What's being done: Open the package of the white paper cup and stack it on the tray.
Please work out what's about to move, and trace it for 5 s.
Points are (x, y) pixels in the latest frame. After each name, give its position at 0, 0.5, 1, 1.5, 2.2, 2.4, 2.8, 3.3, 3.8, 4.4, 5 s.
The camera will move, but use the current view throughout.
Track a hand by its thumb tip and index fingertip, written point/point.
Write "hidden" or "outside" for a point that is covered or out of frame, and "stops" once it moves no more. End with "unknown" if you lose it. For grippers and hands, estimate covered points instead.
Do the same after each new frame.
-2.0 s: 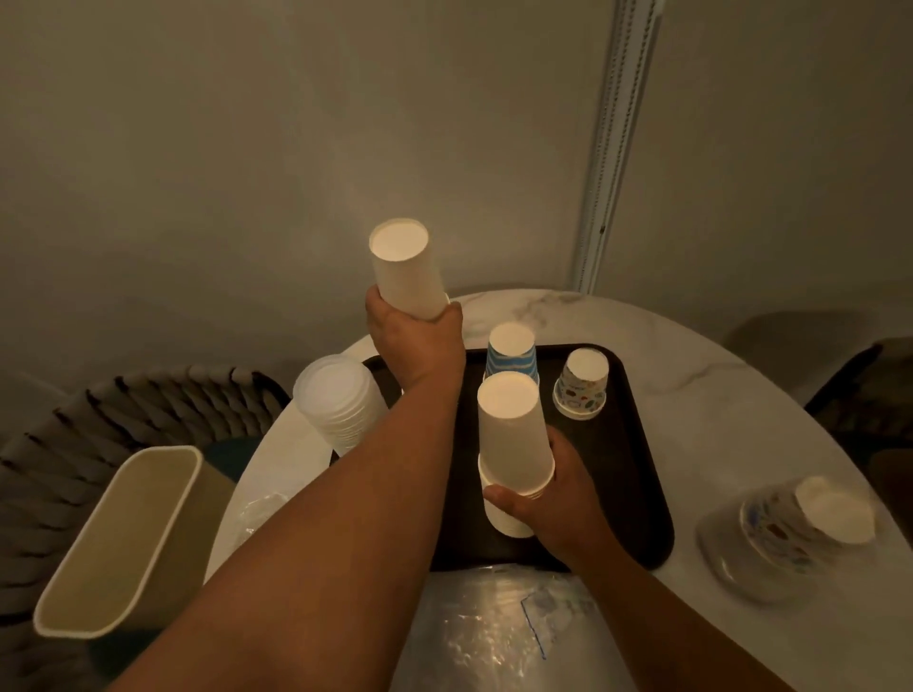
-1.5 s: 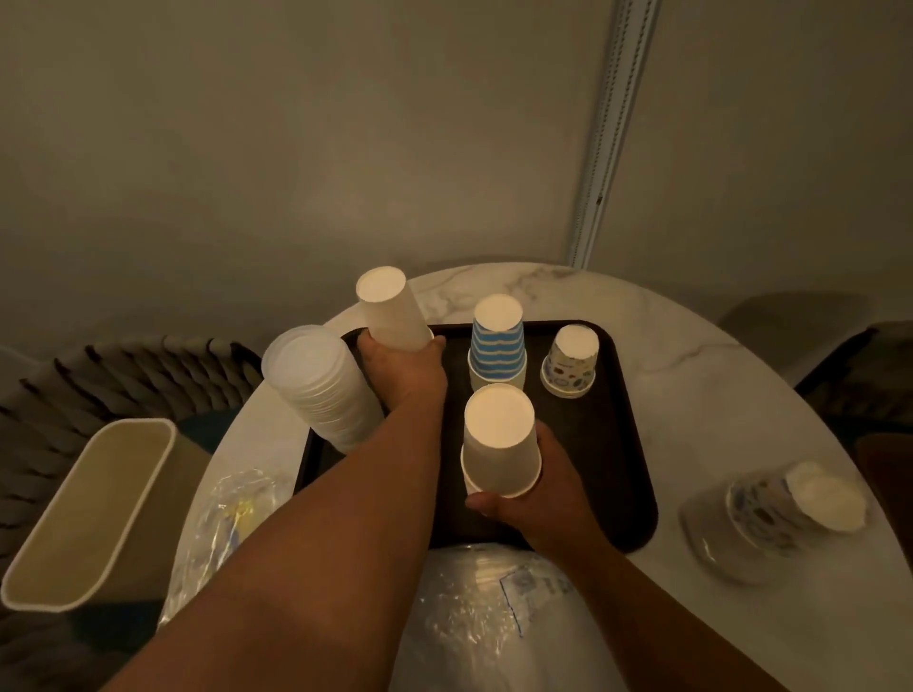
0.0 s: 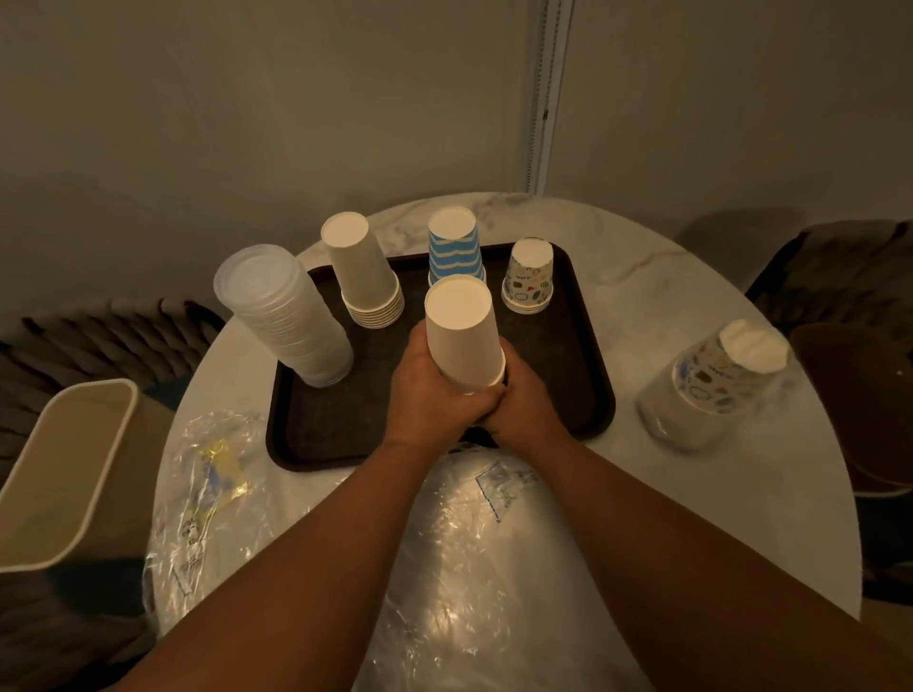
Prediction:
stack of white paper cups: (465, 342) (461, 321) (452, 339) (442, 360) (442, 360) (442, 360) (442, 360) (442, 360) (442, 360) (442, 360) (459, 348)
nested white paper cups: hidden hidden (450, 292) (381, 156) (262, 118) (210, 85) (260, 118) (308, 186) (323, 245) (342, 260) (342, 260)
left hand: (508, 385)/(446, 313) (507, 373)/(441, 297) (507, 345)/(428, 274) (489, 242)/(379, 175) (387, 201)/(323, 158) (272, 109)/(235, 86) (294, 135)/(279, 79) (337, 223)/(341, 171) (350, 236)/(359, 202) (383, 119)/(380, 117) (497, 400)/(445, 316)
right hand: (452, 400)/(473, 340) (450, 406)/(474, 339) (436, 399)/(476, 312) (509, 250)/(491, 248) (381, 170)/(363, 165) (341, 151)/(323, 144) (343, 162)/(345, 177) (299, 225)/(357, 228) (334, 239)/(372, 228) (467, 96)/(464, 70) (450, 423)/(478, 352)

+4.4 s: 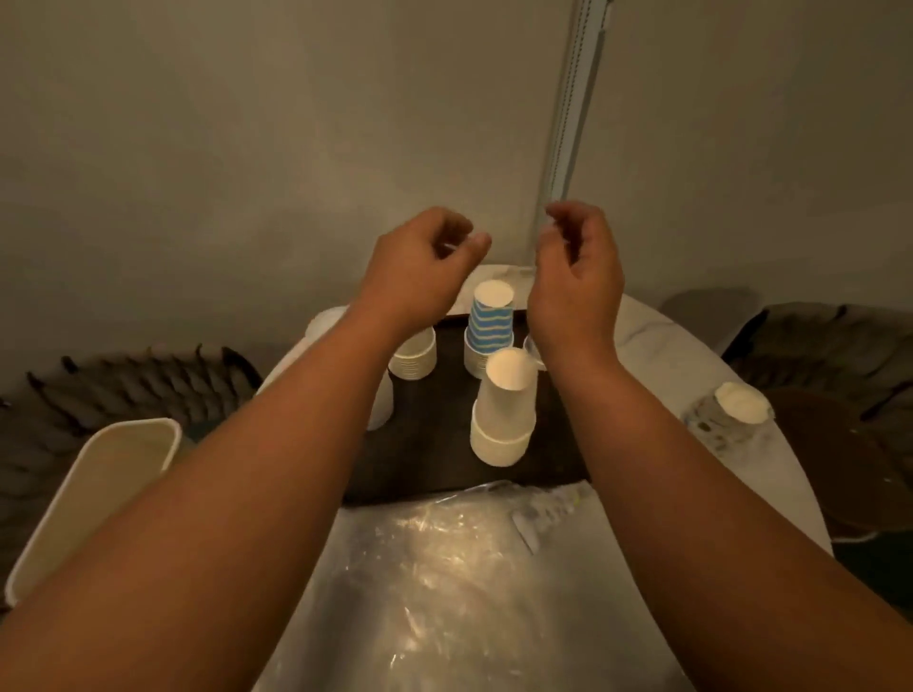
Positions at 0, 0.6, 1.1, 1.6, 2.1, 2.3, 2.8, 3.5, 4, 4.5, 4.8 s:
stack of white paper cups: (505, 408) (505, 399) (506, 401) (506, 399) (512, 413) (514, 418) (506, 401) (504, 399) (504, 399) (496, 389) (493, 384)
nested white paper cups: hidden hidden hidden hidden (510, 363) (488, 333) (410, 217) (409, 303) (414, 308) stops
left hand: (483, 230)/(473, 225) (538, 445)/(493, 372) (535, 443)/(491, 380) (540, 440)/(491, 372) (544, 416)/(489, 353) (530, 386)/(468, 329) (446, 258)/(366, 234) (445, 333)/(383, 328) (439, 353)/(403, 348) (534, 438)/(483, 381) (537, 436)/(482, 381)
right hand: (550, 222)/(549, 206) (492, 466)/(513, 403) (487, 449)/(508, 404) (485, 450)/(508, 406) (490, 449)/(510, 407) (476, 444)/(509, 397) (478, 443)/(515, 392) (479, 443)/(514, 391) (476, 447)/(511, 397) (481, 445)/(506, 404) (484, 450)/(510, 397)

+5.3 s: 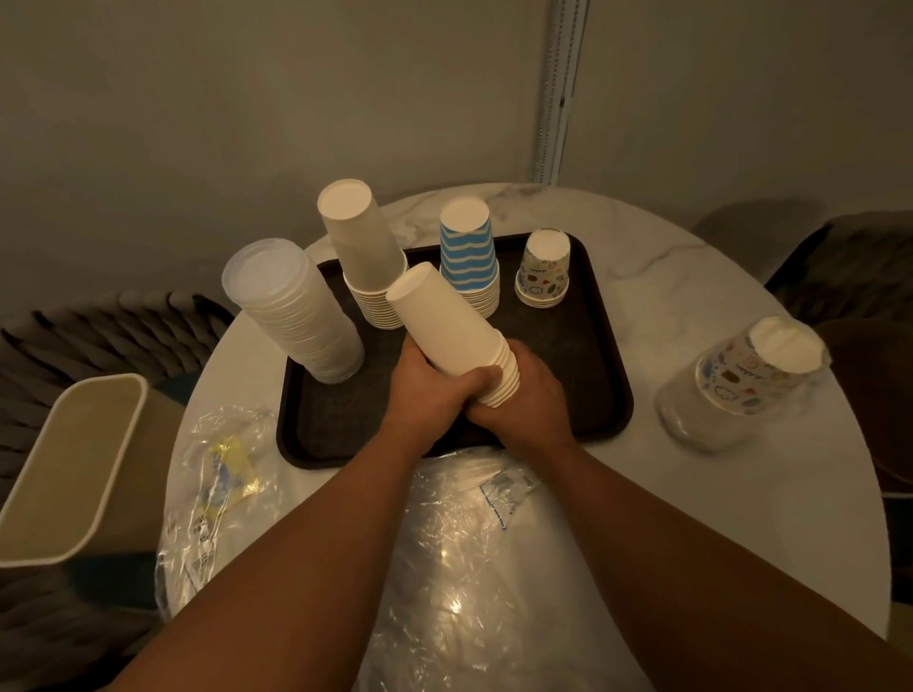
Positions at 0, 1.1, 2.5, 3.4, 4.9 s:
stack of white paper cups: (454, 332) (481, 345) (433, 327) (387, 309) (464, 297)
nested white paper cups: hidden (322, 117) (296, 205) stops
left hand: (504, 375)/(444, 325) (393, 180)/(294, 156) (488, 358)/(431, 322) (438, 331)/(378, 298) (298, 92)/(210, 87)
right hand: (457, 400)/(487, 347) (451, 398)/(497, 338) (436, 395)/(473, 316) (448, 332)/(441, 300) (505, 306)/(504, 295)

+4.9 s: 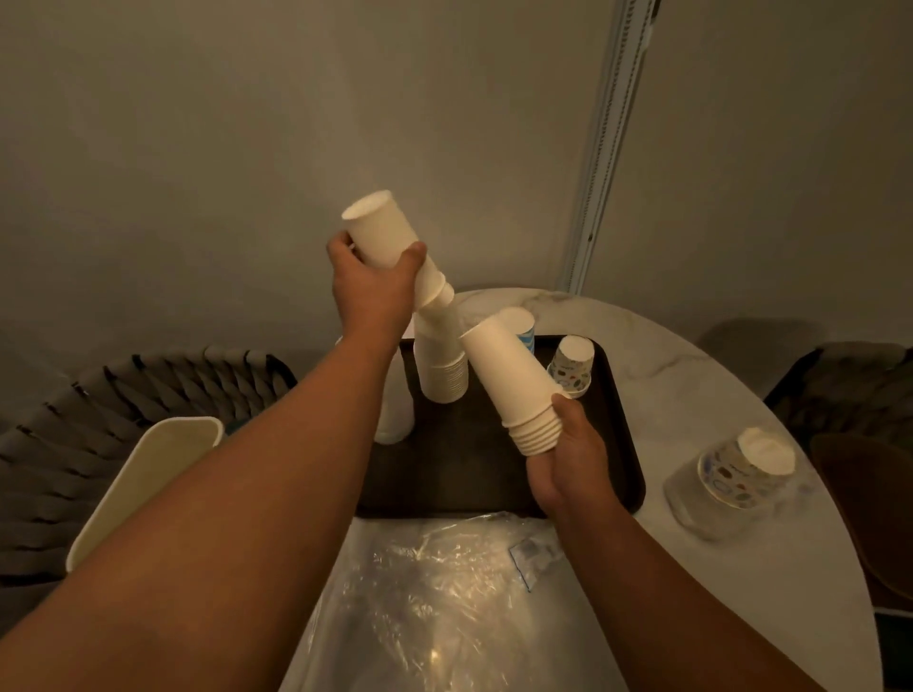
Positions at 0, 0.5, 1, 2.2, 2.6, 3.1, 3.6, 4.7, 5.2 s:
stack of white paper cups: (512, 385) (522, 377) (516, 350) (527, 387) (535, 380) (501, 358) (471, 366) (522, 370) (526, 358)
white paper cup: (395, 250) (433, 296) (440, 302) hidden hidden hidden hidden hidden hidden
white paper cup: hidden hidden hidden (425, 272) (437, 303) (437, 296) (437, 296) hidden hidden
left hand: (421, 243)/(360, 232) (464, 312)/(407, 277) (492, 301)/(426, 293) (463, 290)/(406, 279) (482, 327)/(415, 312) (529, 347)/(457, 323) (498, 344)/(444, 348) (463, 317)/(409, 287) (450, 318)/(426, 317)
right hand: (545, 397)/(543, 387) (556, 390)/(544, 377) (557, 369)/(536, 350) (567, 401)/(541, 384) (579, 394)/(552, 377) (541, 383)/(519, 369) (503, 401)/(504, 377) (559, 389)/(541, 383) (561, 379)/(544, 370)

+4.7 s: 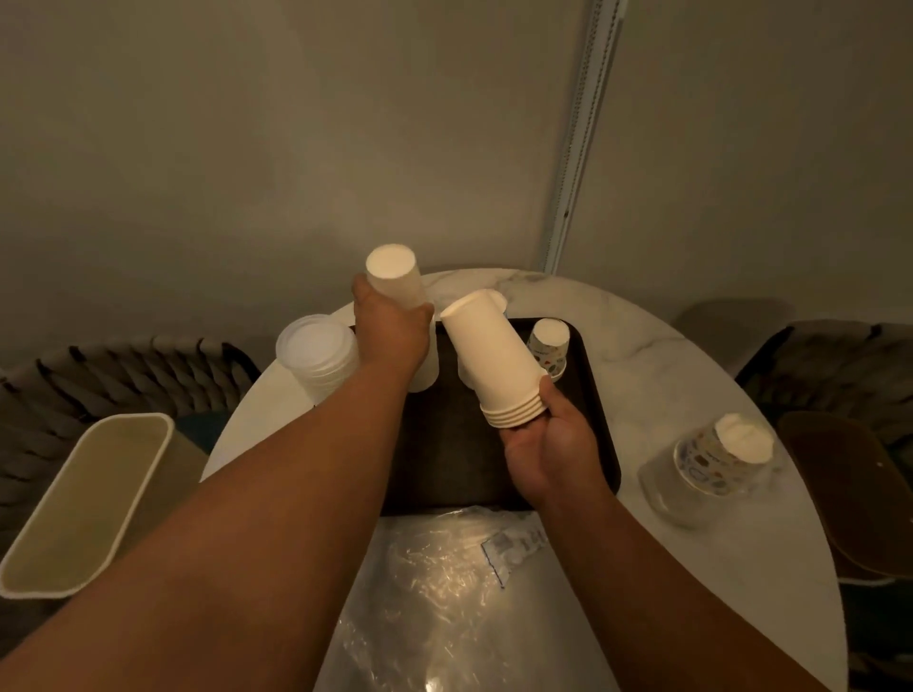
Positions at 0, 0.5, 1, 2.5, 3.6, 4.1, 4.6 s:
stack of white paper cups: (495, 358) (499, 346) (460, 351) (512, 349) (432, 326) (421, 266) (375, 277)
white paper cup: hidden hidden hidden (405, 287) (399, 254) stops
left hand: (431, 301)/(371, 269) (413, 303)/(389, 302) (469, 324)/(431, 329) (448, 323)/(379, 307) (464, 319)/(424, 324) (439, 278)/(399, 273) (394, 257)/(372, 286)
right hand: (533, 378)/(515, 372) (535, 368)/(518, 358) (503, 378)/(494, 360) (548, 377)/(530, 364) (482, 357)/(472, 336) (463, 300)/(441, 288) (419, 312)/(406, 284)

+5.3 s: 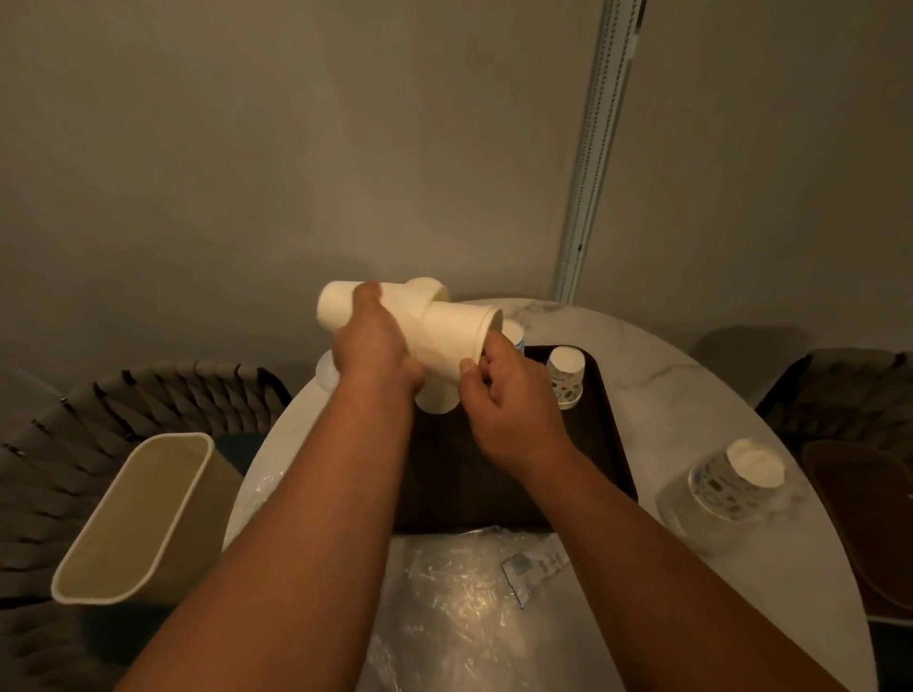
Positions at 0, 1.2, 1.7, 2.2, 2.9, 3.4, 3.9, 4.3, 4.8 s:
stack of white paper cups: (456, 338) (507, 336) (486, 340) (503, 352) (488, 312) (403, 239) (428, 311) (430, 311) (434, 321)
white paper cup: (371, 310) (431, 328) (431, 328) hidden hidden hidden hidden hidden hidden
white paper cup: hidden hidden (414, 235) (418, 279) (411, 307) (411, 307) hidden hidden hidden
left hand: (387, 278)/(392, 305) (445, 271)/(381, 253) (456, 249)/(400, 231) (448, 294)/(394, 262) (442, 263)/(400, 250) (426, 231)/(367, 187) (441, 316)/(419, 269) (446, 322)/(420, 270) (603, 353)/(579, 320)
right hand: (461, 357)/(460, 336) (537, 365)/(531, 357) (518, 344)/(509, 338) (544, 372)/(530, 365) (526, 331)/(507, 326) (419, 330)/(466, 279) (407, 364)/(442, 336) (421, 363)/(448, 331) (611, 363)/(623, 332)

